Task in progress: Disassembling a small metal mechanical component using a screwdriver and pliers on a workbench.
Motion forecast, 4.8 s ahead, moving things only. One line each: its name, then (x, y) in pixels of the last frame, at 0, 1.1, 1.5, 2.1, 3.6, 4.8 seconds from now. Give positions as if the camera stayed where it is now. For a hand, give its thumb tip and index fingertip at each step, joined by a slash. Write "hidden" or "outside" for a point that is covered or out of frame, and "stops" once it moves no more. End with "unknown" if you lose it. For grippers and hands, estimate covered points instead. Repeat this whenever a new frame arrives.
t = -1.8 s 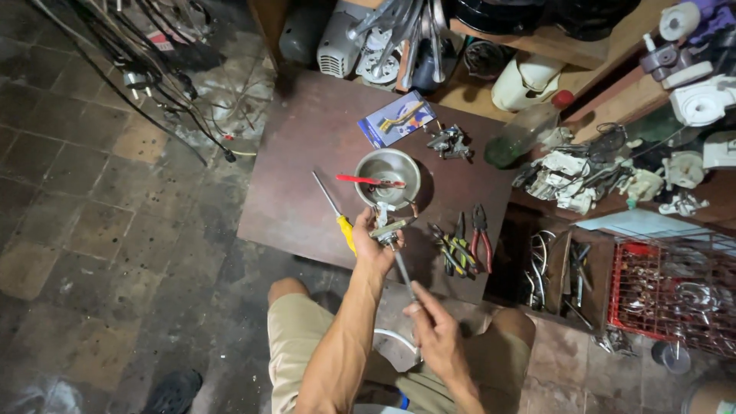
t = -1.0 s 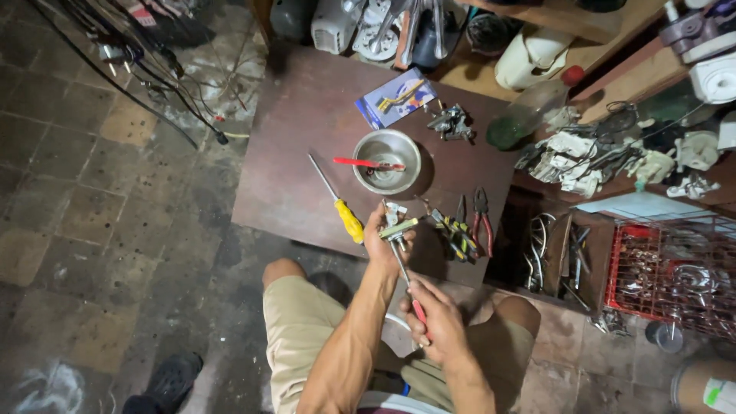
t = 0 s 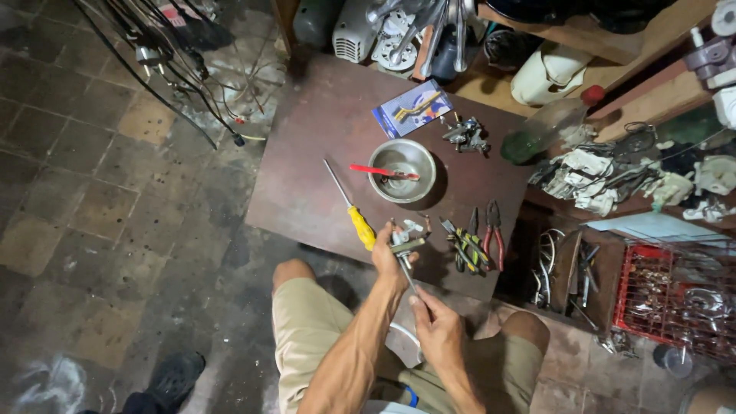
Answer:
small silver metal mechanical component: (406, 243) (406, 244) (411, 242) (417, 248) (414, 242) (425, 241)
red-handled screwdriver: (415, 293) (417, 304) (413, 306) (417, 311) (419, 310) (464, 284)
left hand: (390, 224)/(397, 232) (402, 215)/(402, 221) (394, 206)/(411, 222) (415, 233)/(423, 226) (398, 226)/(411, 223) (407, 235)/(409, 227)
right hand: (415, 300)/(416, 287) (420, 310)/(415, 294) (416, 310)/(412, 292) (420, 314)/(418, 297) (414, 312)/(415, 297) (441, 280)/(452, 275)

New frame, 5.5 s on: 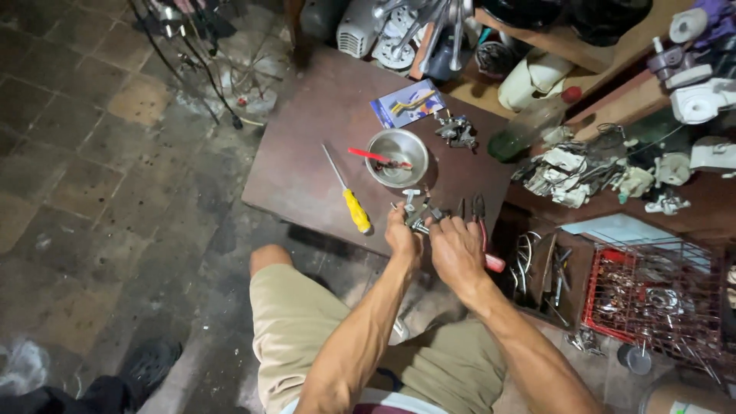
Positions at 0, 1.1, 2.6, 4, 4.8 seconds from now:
small silver metal mechanical component: (415, 215) (414, 207) (421, 202) (369, 199) (380, 194)
red-handled screwdriver: (462, 248) (461, 232) hidden (419, 271) (401, 258)
left hand: (401, 204)/(403, 201) (400, 203)/(404, 199) (413, 193)/(417, 184) (355, 191)/(368, 189) (368, 181)/(384, 183)
right hand: (428, 228)/(435, 236) (423, 226)/(434, 214) (411, 209)/(404, 212) (423, 261)/(425, 242) (398, 266)/(398, 247)

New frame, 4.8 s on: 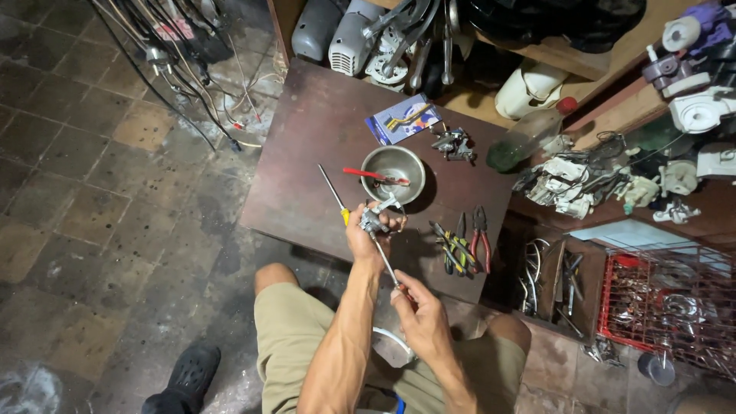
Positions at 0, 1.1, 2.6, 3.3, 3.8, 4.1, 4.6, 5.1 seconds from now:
small silver metal mechanical component: (376, 217) (381, 222) (383, 257) (402, 246) (404, 244) (405, 241) (400, 234) (399, 232)
red-handled screwdriver: (398, 285) (403, 283) (393, 311) (432, 282) (441, 260) (447, 246) (444, 238) (445, 231)
left hand: (363, 205)/(379, 207) (365, 212)/(388, 208) (372, 248)/(388, 250) (385, 237)/(400, 237) (382, 237)/(400, 235) (383, 234)/(402, 233) (382, 230)/(398, 231) (381, 225)/(400, 226)
right hand: (395, 294)/(395, 273) (402, 292)/(401, 273) (397, 316)/(392, 302) (427, 280)/(438, 289) (431, 267)/(432, 261) (425, 258)/(429, 248) (417, 245)/(420, 238) (416, 242)/(420, 231)

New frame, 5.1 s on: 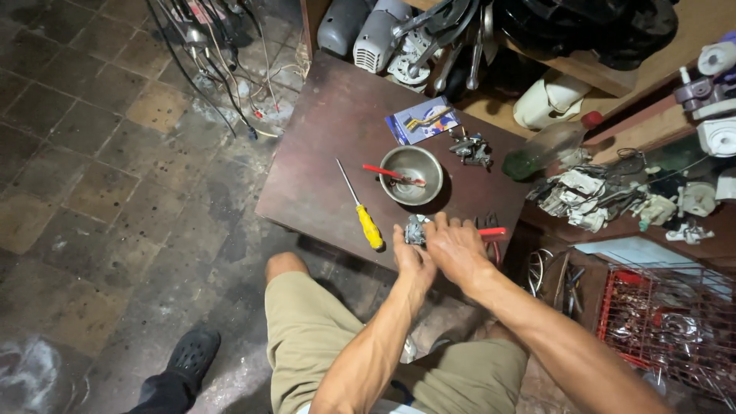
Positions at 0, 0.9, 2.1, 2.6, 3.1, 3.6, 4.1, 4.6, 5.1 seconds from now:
small silver metal mechanical component: (415, 231) (418, 225) (389, 216) (388, 211) (391, 213) (403, 216) (403, 213) (402, 213) (392, 217)
red-handled screwdriver: (463, 233) (475, 232) (453, 253) (439, 234) (445, 225) stops
left hand: (397, 223)/(416, 225) (397, 220)/(416, 219) (372, 205)/(386, 207) (370, 201)/(386, 204) (372, 204)/(388, 207) (393, 202)/(388, 205) (406, 201)/(394, 203) (405, 202)/(396, 204) (381, 204)/(390, 209)
right hand: (432, 242)/(437, 232) (441, 240)/(443, 231) (416, 246)/(419, 249) (430, 256)/(428, 239) (434, 244)/(439, 239) (421, 227)/(420, 217) (411, 226)/(417, 217) (415, 220)/(415, 222) (457, 221)/(461, 213)

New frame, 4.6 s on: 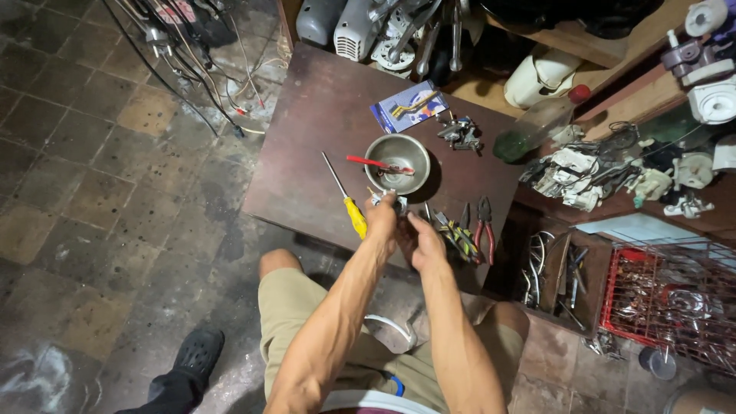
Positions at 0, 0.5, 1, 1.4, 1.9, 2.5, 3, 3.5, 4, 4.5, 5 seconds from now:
small silver metal mechanical component: (392, 205) (381, 210) (382, 208) (382, 207) (382, 212) (367, 222) (369, 224) (373, 221) (378, 222) (389, 215) (393, 208)
left hand: (393, 193)/(385, 196) (369, 197)/(379, 201) (367, 198)/(378, 199) (367, 199)/(378, 198) (367, 206)/(380, 204) (354, 216)/(367, 214) (356, 220)/(368, 215) (358, 218)/(371, 215) (364, 218)/(376, 215) (373, 206)/(384, 207) (377, 200)/(388, 200)
right hand: (407, 211)/(407, 213) (448, 210)/(451, 201) (421, 222)/(421, 215) (433, 227)/(435, 217) (418, 246)/(430, 232) (424, 229)/(423, 231) (419, 229)/(424, 229) (420, 242)/(423, 248) (437, 207)/(437, 206) (424, 221)/(425, 216) (395, 223)/(399, 209)

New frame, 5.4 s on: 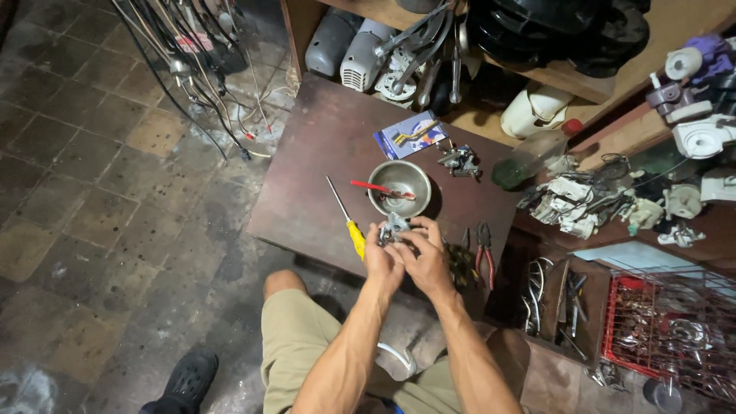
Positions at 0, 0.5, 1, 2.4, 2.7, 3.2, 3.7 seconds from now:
small silver metal mechanical component: (393, 229) (373, 236) (372, 229) (377, 227) (379, 226) (383, 225) (387, 227)
left hand: (374, 224)/(384, 224) (354, 229)/(370, 230) (354, 221)/(363, 220) (355, 227)/(365, 224) (357, 226)/(367, 221) (367, 228)/(375, 220) (369, 227)/(378, 220)
right hand: (399, 243)/(399, 235) (414, 241)/(423, 236) (406, 215)/(408, 202) (407, 213)/(406, 200) (389, 230)/(387, 226) (380, 236)/(381, 241) (382, 237)/(386, 241)

